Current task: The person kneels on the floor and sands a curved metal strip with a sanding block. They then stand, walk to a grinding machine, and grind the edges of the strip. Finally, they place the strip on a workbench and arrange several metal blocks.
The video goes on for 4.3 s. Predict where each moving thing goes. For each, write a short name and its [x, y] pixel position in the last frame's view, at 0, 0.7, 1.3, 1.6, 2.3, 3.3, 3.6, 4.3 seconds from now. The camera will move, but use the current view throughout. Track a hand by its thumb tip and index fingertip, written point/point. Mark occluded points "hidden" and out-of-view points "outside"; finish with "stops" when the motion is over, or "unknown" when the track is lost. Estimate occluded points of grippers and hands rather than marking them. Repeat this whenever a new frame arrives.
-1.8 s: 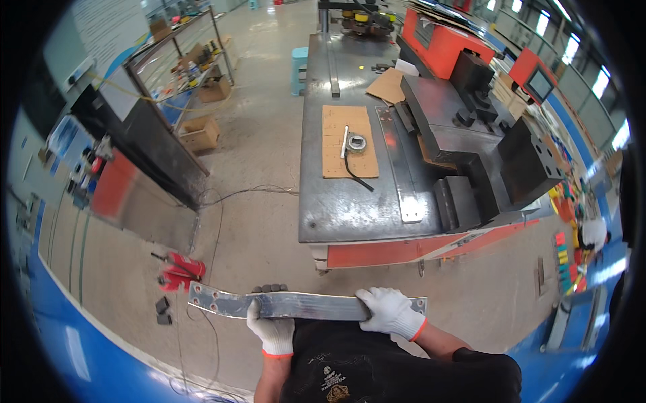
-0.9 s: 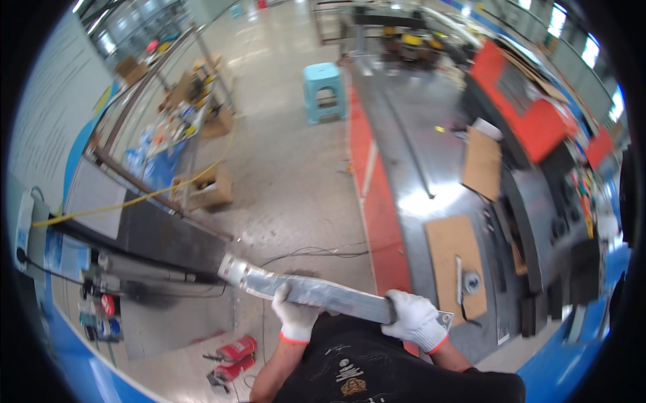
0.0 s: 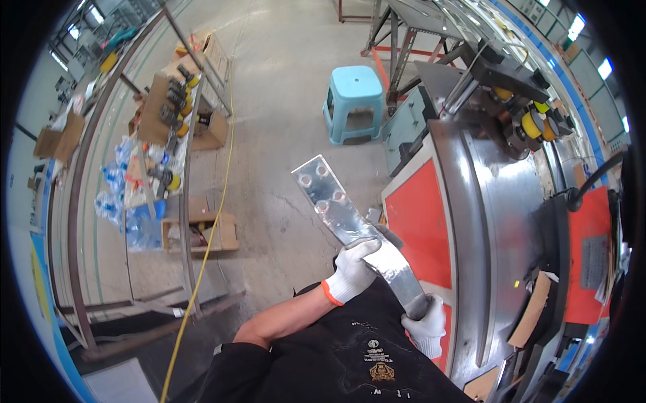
shorter curved metal strip with holes: [371, 247] [345, 82] [378, 11] [407, 34] [410, 27] [416, 19] [414, 31] [410, 83]
longer curved metal strip with holes: [369, 245] [345, 74] outside [413, 7] [420, 6] [425, 2] [447, 24] [447, 24]
left hand: [375, 248]/[384, 232] [337, 62]/[350, 65] [379, 4]/[389, 12] [355, 58]/[357, 34] [386, 39]/[382, 33] [396, 23]/[394, 19] [382, 32]/[384, 26] [374, 46]/[389, 45]
right hand: [406, 317]/[428, 298] [382, 147]/[397, 132] [358, 30]/[358, 33] [381, 34]/[382, 35] [410, 22]/[409, 24] [450, 69]/[448, 82] [450, 80]/[449, 92] [425, 78]/[447, 83]

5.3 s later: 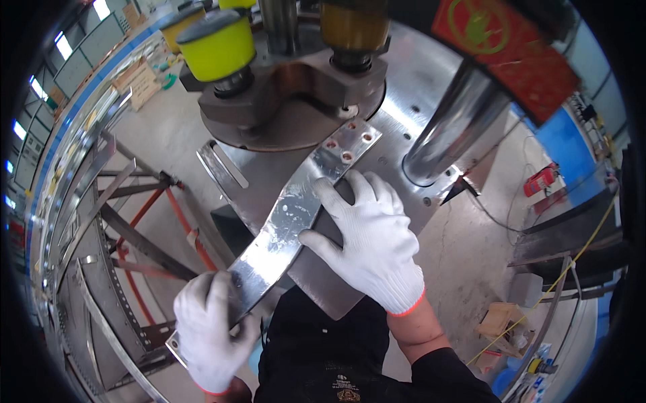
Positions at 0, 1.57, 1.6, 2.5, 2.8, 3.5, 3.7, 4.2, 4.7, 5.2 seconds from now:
shorter curved metal strip with holes: [280, 237] [275, 209] [276, 210] [275, 207] [273, 209] [274, 207] [273, 208] [271, 210] stops
left hand: [241, 322]/[224, 281] [217, 265]/[212, 253] [216, 264]/[211, 252] [238, 281]/[214, 247] [235, 288]/[213, 238] [238, 262]/[220, 246] [235, 275]/[217, 249] [237, 283]/[215, 245] [240, 281]/[216, 246] [241, 268]/[217, 246]
right hand: [311, 233]/[328, 182] [323, 198]/[336, 148] [323, 198]/[336, 148] [321, 196]/[339, 143] [321, 196]/[336, 145] stops

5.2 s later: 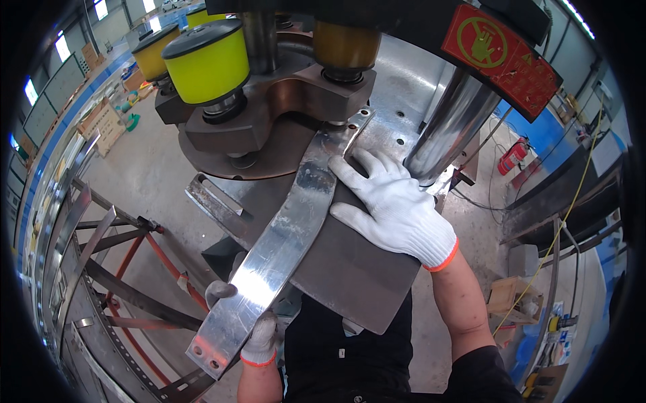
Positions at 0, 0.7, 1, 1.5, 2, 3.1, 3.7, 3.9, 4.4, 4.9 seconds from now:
left hand: [266, 306]/[230, 287] [266, 316]/[227, 286] [266, 313]/[228, 286] [264, 308]/[232, 287] [264, 308]/[229, 287] [251, 325]/[212, 281] [271, 344]/[228, 300] [270, 343]/[226, 297] [265, 305]/[232, 297] [270, 333]/[225, 289]
right hand: [336, 208]/[340, 159] [336, 208]/[339, 159] [336, 208]/[340, 160] [336, 209]/[340, 159] [338, 208]/[341, 158] [338, 214]/[341, 166] [340, 218]/[328, 174] [338, 217]/[325, 170] [336, 212]/[329, 165] [335, 212]/[330, 166]

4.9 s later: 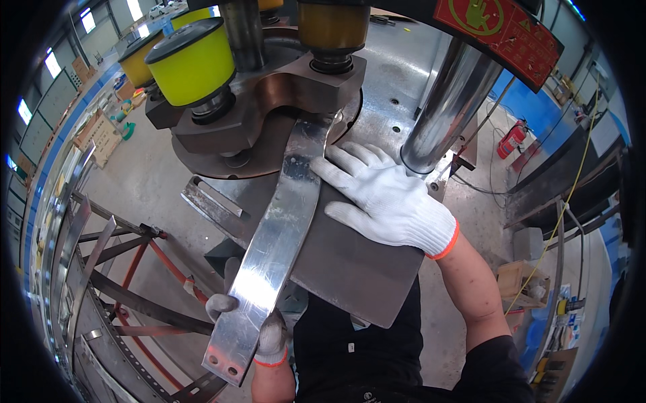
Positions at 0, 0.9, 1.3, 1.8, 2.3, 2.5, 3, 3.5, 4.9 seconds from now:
shorter curved metal strip with holes: [280, 232] [278, 234] [278, 234] [278, 235] [279, 235] [279, 234] [279, 235] [276, 238] [317, 260]
left hand: [274, 333]/[227, 291] [266, 324]/[233, 294] [267, 316]/[240, 299] [257, 319]/[236, 300] [243, 319]/[236, 301] [242, 319]/[236, 301] [261, 311]/[239, 298] [269, 324]/[229, 295] [235, 365]/[200, 337]
right hand: [333, 206]/[324, 159] [335, 207]/[324, 160] [335, 207]/[320, 159] [334, 207]/[322, 160] [333, 206]/[322, 160] [333, 206]/[323, 159] [333, 206]/[323, 160] [333, 206]/[324, 159] [360, 269]/[353, 217]

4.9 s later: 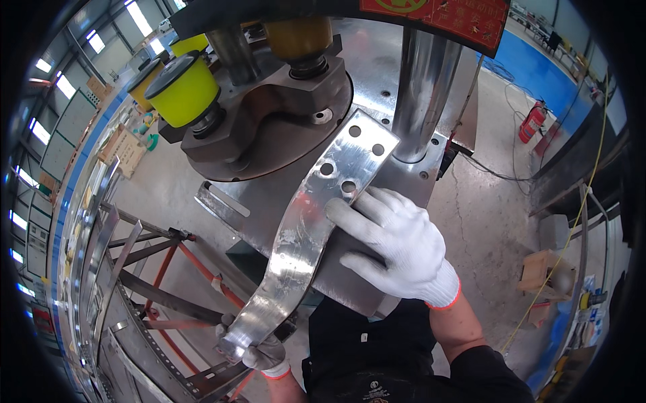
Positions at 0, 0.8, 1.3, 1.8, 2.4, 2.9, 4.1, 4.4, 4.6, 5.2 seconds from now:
shorter curved metal strip with holes: [298, 247] [296, 251] [296, 248] [310, 238] [385, 87] stops
longer curved metal strip with holes: [138, 373] [138, 373] [138, 373] [138, 373] [138, 373] [138, 373] [193, 378] [221, 337] [263, 310] [287, 283]
left hand: [245, 349]/[216, 323] [248, 360]/[211, 334] [268, 340]/[229, 303] [212, 370]/[186, 312] [332, 269]/[285, 219] [276, 366]/[256, 358] outside outside outside/[197, 400] [249, 385]/[218, 368]
right hand: [348, 257]/[332, 207] [356, 260]/[335, 209] [355, 220]/[360, 196] [373, 239]/[378, 217] [368, 247]/[370, 218] [386, 183]/[377, 153] [366, 158]/[361, 128] [316, 288]/[286, 240] [286, 336]/[270, 269] [328, 283]/[321, 244]

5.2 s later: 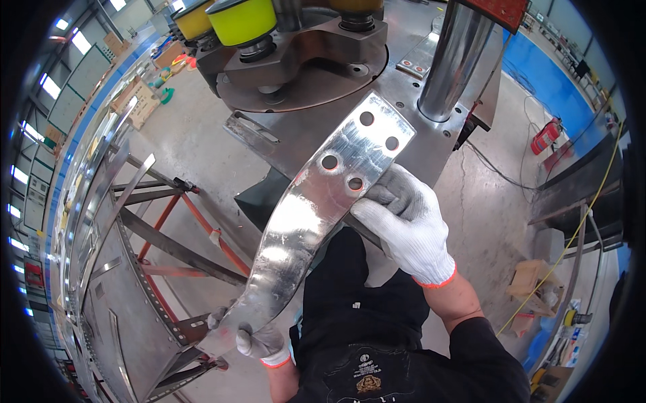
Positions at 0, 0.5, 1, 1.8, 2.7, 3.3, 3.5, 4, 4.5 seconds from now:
longer curved metal strip with holes: [295, 230] [308, 218] [305, 217] [305, 218] [306, 217] [298, 189] [298, 184] [295, 180] [298, 176]
left hand: [241, 335]/[211, 313] [245, 328]/[223, 305] [247, 329]/[226, 302] [251, 332]/[219, 308] [252, 333]/[223, 310] [279, 268]/[234, 243] [288, 238]/[243, 215] [295, 227]/[252, 196] [295, 228]/[251, 192]
right hand: [355, 206]/[351, 170] [367, 196]/[364, 161] [365, 197]/[362, 158] [363, 196]/[359, 160] [364, 175]/[361, 144] [342, 165]/[338, 128] [348, 148]/[342, 112] [346, 143]/[339, 105] [347, 139]/[344, 102]

